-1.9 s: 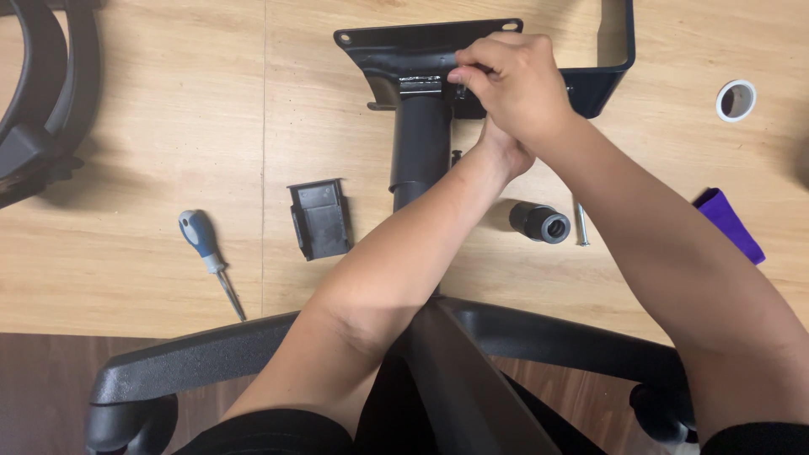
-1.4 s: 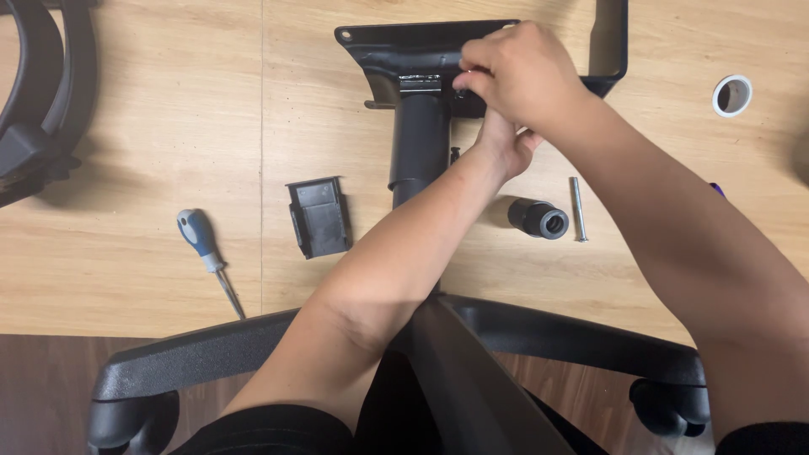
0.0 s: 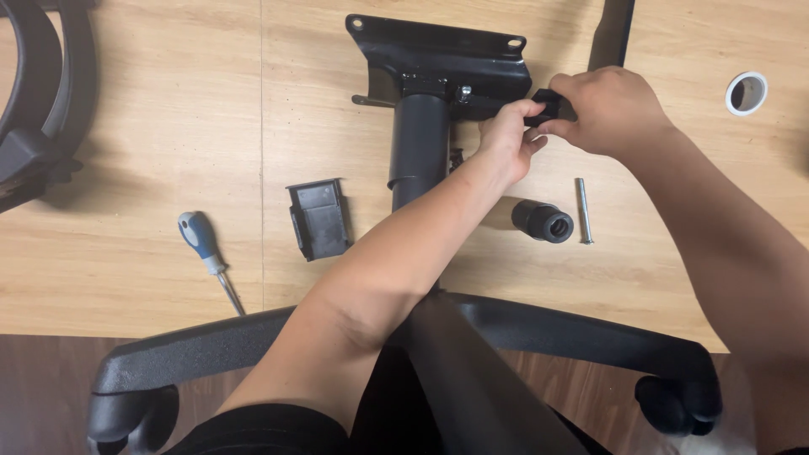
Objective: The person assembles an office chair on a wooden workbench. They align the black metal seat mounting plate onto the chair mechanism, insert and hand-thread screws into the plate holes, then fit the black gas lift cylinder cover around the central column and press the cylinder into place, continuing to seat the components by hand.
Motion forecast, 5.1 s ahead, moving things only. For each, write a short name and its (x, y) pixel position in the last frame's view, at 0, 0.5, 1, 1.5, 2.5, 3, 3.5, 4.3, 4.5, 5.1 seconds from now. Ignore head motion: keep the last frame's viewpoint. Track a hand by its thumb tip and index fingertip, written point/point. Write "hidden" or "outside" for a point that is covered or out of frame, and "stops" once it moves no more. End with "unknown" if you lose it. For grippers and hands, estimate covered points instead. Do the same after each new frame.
black L-shaped metal bracket: (605, 56) (616, 27) (588, 99) (578, 114) (607, 43) (622, 61) (631, 54) (613, 44) (619, 44) (629, 37)
left hand: (538, 105)/(533, 104) (530, 100)/(531, 102) (511, 90)/(512, 94) (511, 95)/(512, 100) (540, 102)/(534, 106) (551, 108)/(539, 123) (487, 54)/outside (477, 83)/(479, 17) (474, 81)/(464, 25) (458, 85)/(445, 23)
right hand: (553, 131)/(563, 98) (516, 93)/(529, 79) (455, 95)/(467, 90) (457, 97)/(474, 86) (536, 90)/(525, 77) (546, 123)/(562, 92) (545, 127)/(559, 84) (546, 114)/(564, 77) (546, 116)/(563, 76) (542, 127)/(565, 78)

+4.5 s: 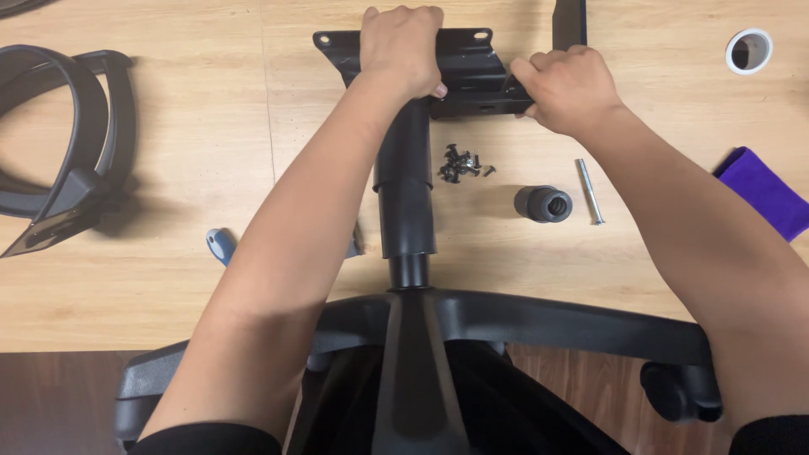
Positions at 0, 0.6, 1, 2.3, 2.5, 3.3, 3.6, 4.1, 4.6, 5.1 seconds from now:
chair base with column and seat mounting plate: (404, 162) (396, 161) (396, 164) (389, 168) (386, 168) (386, 170) (387, 169) (387, 159) (387, 164) (387, 167)
black L-shaped metal bracket: (569, 37) (571, 27) (530, 84) stops
left hand: (441, 94)/(424, 47) (428, 99)/(410, 48) (425, 102)/(404, 55) (423, 103)/(411, 45) (421, 104)/(409, 50) (421, 103)/(407, 50) (422, 102)/(406, 50) (419, 98)/(407, 38) (420, 102)/(407, 45) (421, 104)/(408, 48)
right hand: (525, 116)/(532, 76) (518, 126)/(530, 77) (440, 154)/(435, 144) (437, 136)/(435, 148) (473, 148)/(469, 143) (477, 159)/(480, 150) (481, 145)/(483, 139) (423, 137)/(420, 133) (420, 137)/(417, 133) (422, 130)/(419, 126)

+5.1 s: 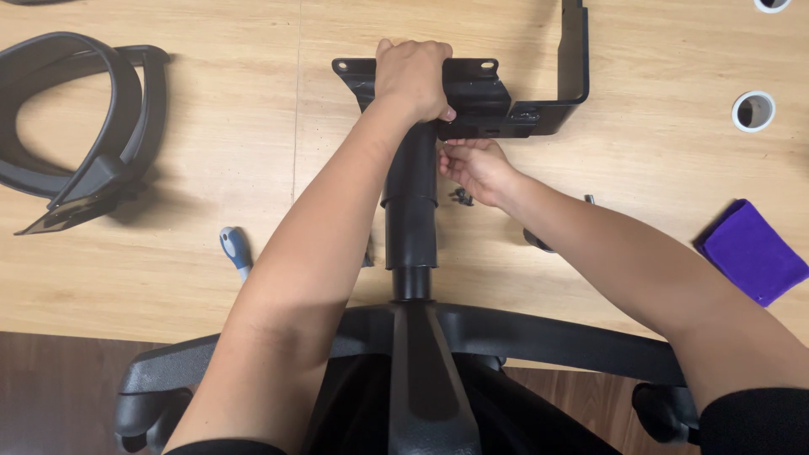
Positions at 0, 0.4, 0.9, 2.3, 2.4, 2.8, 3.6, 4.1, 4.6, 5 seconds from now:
right hand: (447, 147)/(445, 143) (447, 153)/(447, 147) (449, 153)/(449, 147) (461, 142)/(461, 138) (459, 141)/(458, 139) (462, 140)/(459, 139) (458, 145)/(460, 143) (448, 148)/(448, 145) (466, 168)/(463, 165) (511, 149)/(520, 160)

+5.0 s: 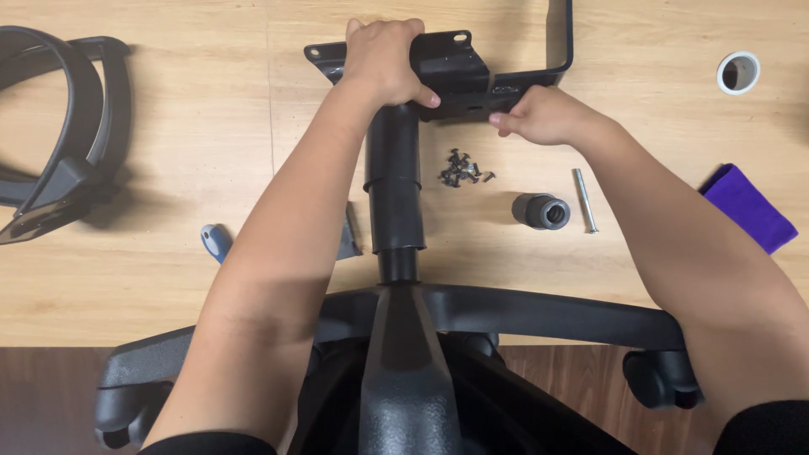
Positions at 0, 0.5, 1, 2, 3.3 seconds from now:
chair base with column and seat mounting plate: (393, 162) (392, 159) (400, 168) (393, 173) (407, 173)
black L-shaped metal bracket: (547, 77) (547, 68) (557, 62) (560, 33) outside
left hand: (433, 108)/(415, 38) (437, 106)/(416, 42) (452, 115)/(440, 30) (438, 129)/(439, 13) (472, 93)/(488, 47)
right hand: (491, 124)/(502, 136) (489, 105)/(506, 123) (495, 106)/(525, 118) (487, 133)/(491, 99) (508, 104)/(526, 60)

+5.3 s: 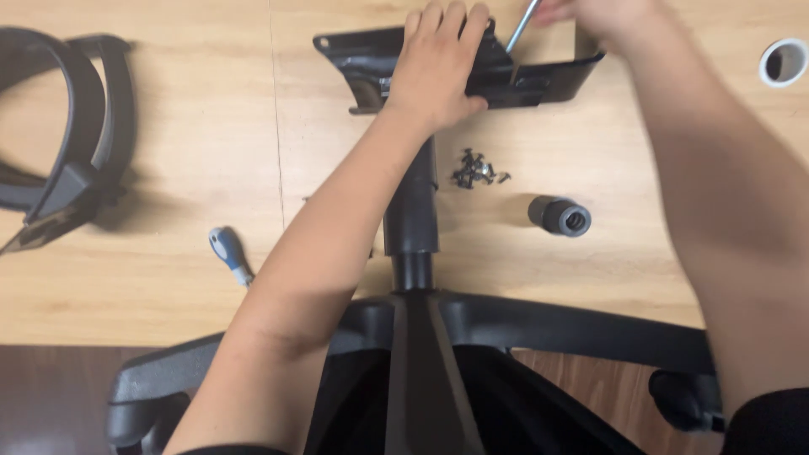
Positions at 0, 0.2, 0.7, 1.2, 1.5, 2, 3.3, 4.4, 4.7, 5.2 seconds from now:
chair base with column and seat mounting plate: (415, 179) (412, 175) (413, 185) (411, 186) (410, 184) (411, 177) (406, 185) (409, 184) (409, 183) (397, 143)
long silver bolt: (522, 25) (506, 2) (498, 19) (491, 42) (488, 34) (486, 31) hidden (481, 146) (488, 146) (490, 143)
left hand: (478, 105)/(480, 16) (474, 104)/(474, 12) (484, 111)/(470, 21) (482, 116)/(466, 27) (481, 113)/(465, 23) (474, 113)/(478, 19) (480, 115)/(473, 24) (475, 110)/(472, 26) (471, 112)/(474, 24) (477, 129)/(489, 121)
right hand: outside outside outside (483, 15)/(482, 21) (480, 48)/(481, 23) (494, 59)/(481, 23) (491, 72)/(472, 45) (490, 88)/(487, 91) (488, 60)/(483, 73) (463, 28)/(480, 46)

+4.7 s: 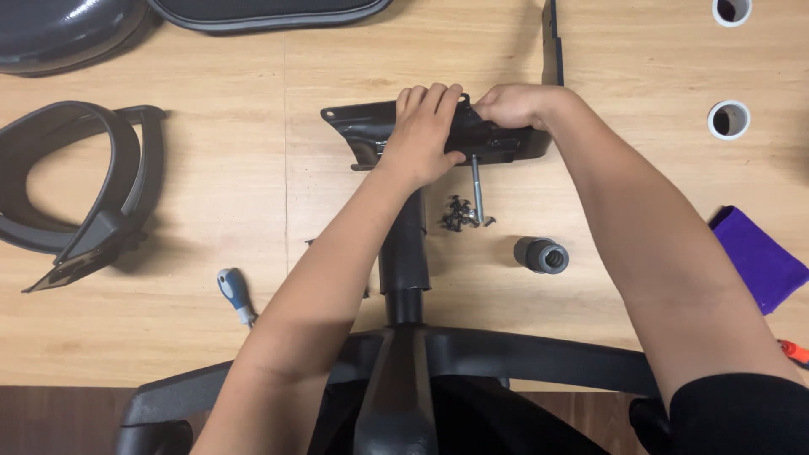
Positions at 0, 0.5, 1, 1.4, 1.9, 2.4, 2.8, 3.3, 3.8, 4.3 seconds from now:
chair base with column and seat mounting plate: (404, 225) (394, 188) (394, 192) (398, 187) (398, 187) (398, 187) (398, 187) (398, 187) (398, 187) (416, 214)
long silver bolt: (478, 190) (478, 187) (486, 195) (480, 183) (485, 192) (484, 178) (489, 177) (488, 163) (482, 149) (481, 149)
black cylindrical knob: (541, 255) (541, 255) (541, 255) (541, 255) (522, 219) (513, 213) (516, 216) (508, 237) (503, 197) (495, 195)
left hand: (460, 161)/(459, 87) (466, 176)/(477, 167) (471, 186)/(478, 181) (486, 178)/(492, 171) (490, 182)/(487, 174) (492, 176)/(493, 180) (493, 175)/(496, 177) (494, 176)/(497, 177) (480, 153)/(488, 160) (499, 116)/(474, 101)
right hand: (475, 114)/(472, 124) (450, 91)/(468, 103) (481, 158)/(489, 153) (502, 208)/(504, 183) (534, 242)/(512, 212) (517, 228)/(514, 174) (527, 213)/(518, 177) (513, 225)/(487, 212) (505, 179)/(489, 181) (501, 178)/(483, 179)

